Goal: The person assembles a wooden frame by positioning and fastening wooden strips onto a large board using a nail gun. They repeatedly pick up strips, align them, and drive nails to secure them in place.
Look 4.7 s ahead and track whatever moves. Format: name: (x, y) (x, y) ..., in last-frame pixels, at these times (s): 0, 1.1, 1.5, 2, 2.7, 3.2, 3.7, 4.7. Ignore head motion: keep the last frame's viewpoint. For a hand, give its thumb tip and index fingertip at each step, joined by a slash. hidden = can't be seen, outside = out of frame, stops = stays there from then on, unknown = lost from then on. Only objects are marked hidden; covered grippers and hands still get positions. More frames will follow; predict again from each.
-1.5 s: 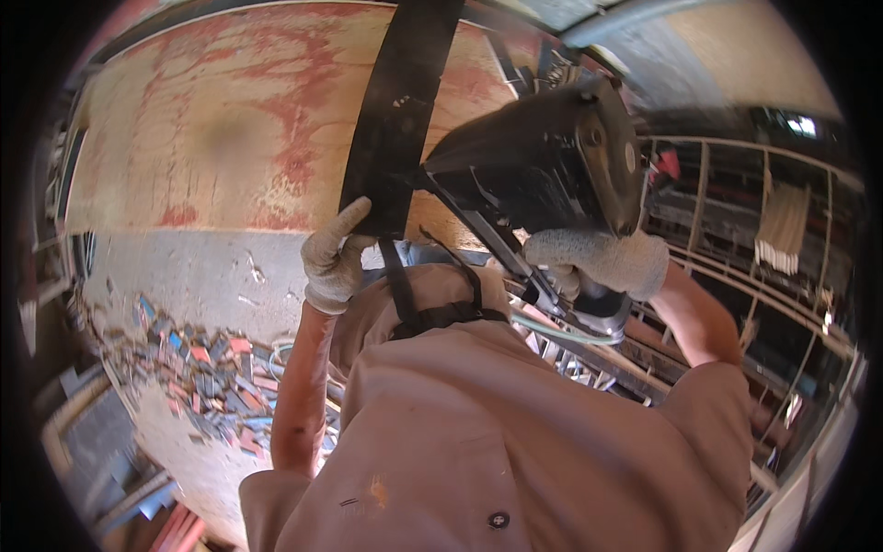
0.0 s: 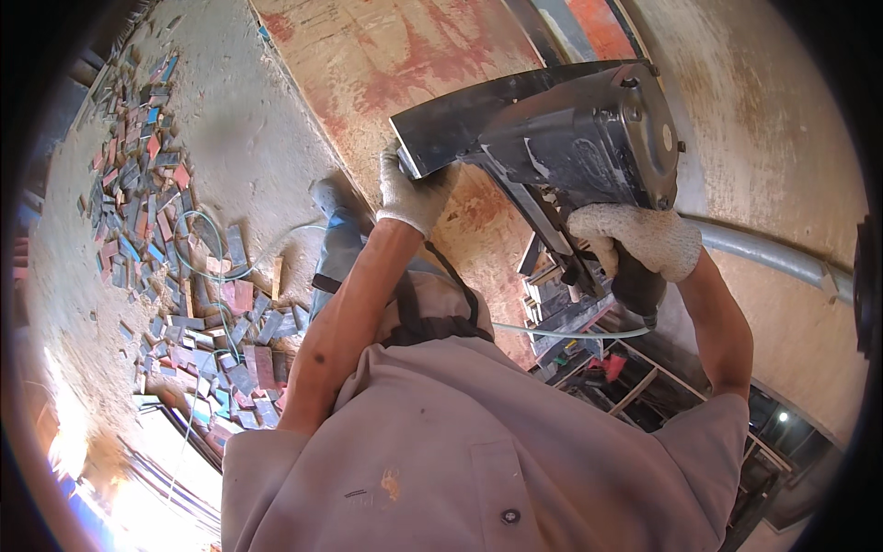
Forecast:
black pneumatic nail gun: (579, 163) (568, 164) (654, 180) (709, 128) (710, 99) (707, 96) (687, 165) (329, 29)
long black wooden plank: (476, 117) (471, 116) (527, 96) (550, 102) (579, 83) (582, 73) (559, 97) (548, 44)
left hand: (394, 143)/(421, 131) (397, 143)/(423, 131) (357, 135)/(361, 168) (602, 88)/(576, 81) (612, 87)/(591, 79) (609, 74)/(596, 69) (605, 85)/(599, 86) (162, 58)/(166, 51)
right hand: (584, 235)/(590, 249) (575, 234)/(565, 251) (641, 217)/(659, 248) (674, 151)/(676, 157) (686, 113)/(691, 123) (675, 124)/(671, 126) (669, 198)/(671, 217) (338, 71)/(342, 76)

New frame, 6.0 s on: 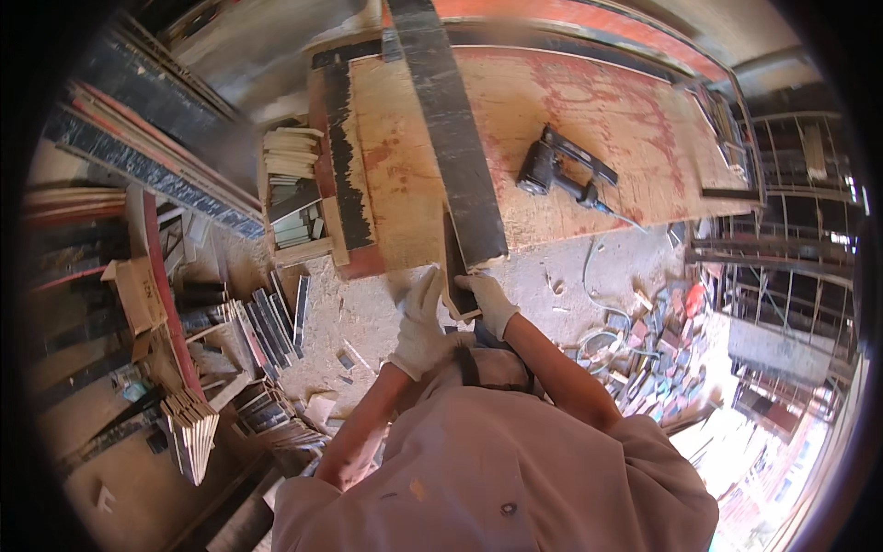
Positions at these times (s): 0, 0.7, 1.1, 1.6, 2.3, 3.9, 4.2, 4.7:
black pneumatic nail gun: (563, 166) (563, 166) (563, 166) (563, 166) (563, 166) (625, 272) (592, 283) (595, 283)
long black wooden plank: (448, 124) (457, 122) (460, 132) (460, 133) (467, 144) (465, 159) stops
short black wooden strip: (457, 269) (461, 256) (450, 247) (447, 246) (452, 246) (451, 237) (447, 244) (442, 246)
left hand: (470, 334)/(440, 275) (469, 262)/(443, 214) (481, 251)/(446, 206) (481, 243)/(448, 206) (486, 248)/(462, 201) (485, 261)/(475, 222) stops
right hand: (456, 283)/(449, 286) (496, 222)/(492, 232) (496, 226)/(495, 233) (499, 229)/(497, 236) (501, 233)/(499, 237) (607, 302)/(617, 314) (576, 337)/(582, 332) (580, 332)/(569, 334)

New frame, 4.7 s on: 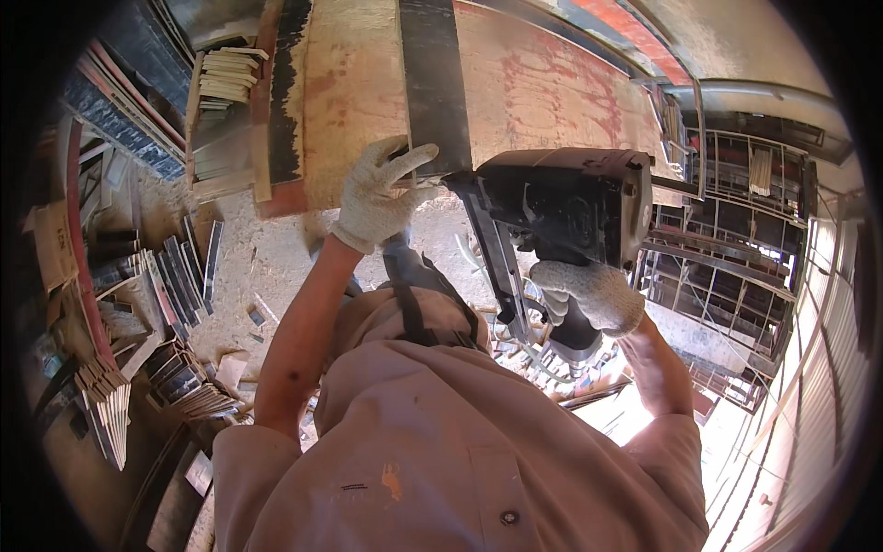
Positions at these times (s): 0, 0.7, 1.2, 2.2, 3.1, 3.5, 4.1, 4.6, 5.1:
black pneumatic nail gun: (555, 228) (560, 212) (550, 181) (549, 191) outside outside outside outside (577, 50)
long black wooden plank: (436, 83) (439, 66) (439, 66) (439, 66) (422, 33) (425, 19) (427, 13) (429, 12) (415, 9)
left hand: (431, 195)/(433, 149) (436, 190)/(417, 127) (427, 191)/(414, 139) (424, 187)/(411, 144) outside outside outside outside outside
right hand: (543, 274)/(526, 277) (549, 264)/(549, 267) (587, 232)/(556, 197) (587, 221)/(569, 205) outside outside outside outside (553, 81)/(553, 83)

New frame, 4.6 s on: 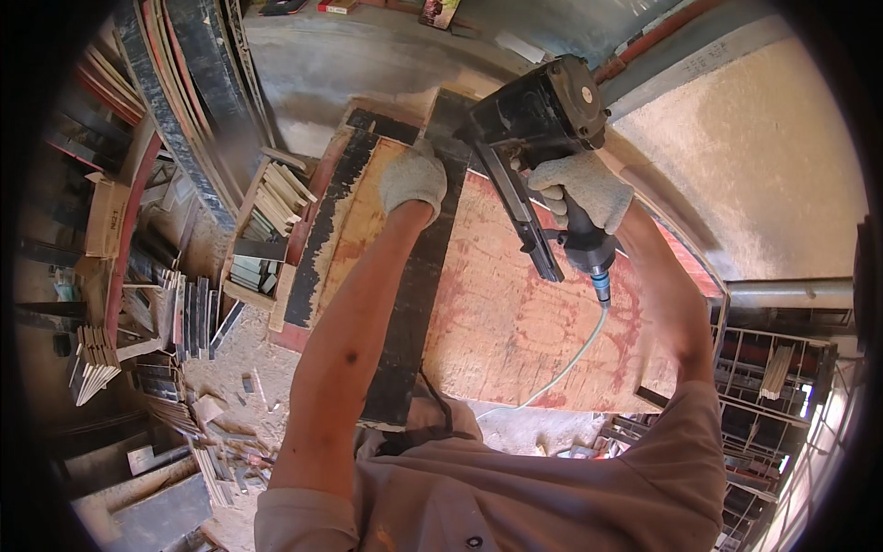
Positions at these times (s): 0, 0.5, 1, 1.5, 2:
black pneumatic nail gun: (541, 149) (553, 326) (436, 513) (476, 519) (615, 466)
long black wooden plank: (720, 338) (720, 338) (720, 338) (720, 338) (703, 364)
long black wooden plank: (418, 269) (409, 259) (361, 276) (441, 268) (441, 268)
left hand: (430, 158)/(421, 158) (408, 142)/(402, 149) (425, 128)/(415, 115) (533, 344)/(531, 325) (711, 380)/(715, 357)
right hand: (534, 182)/(538, 180) (531, 346)/(532, 345) (415, 512)/(413, 515) (467, 517)/(462, 518) (604, 470)/(602, 472)

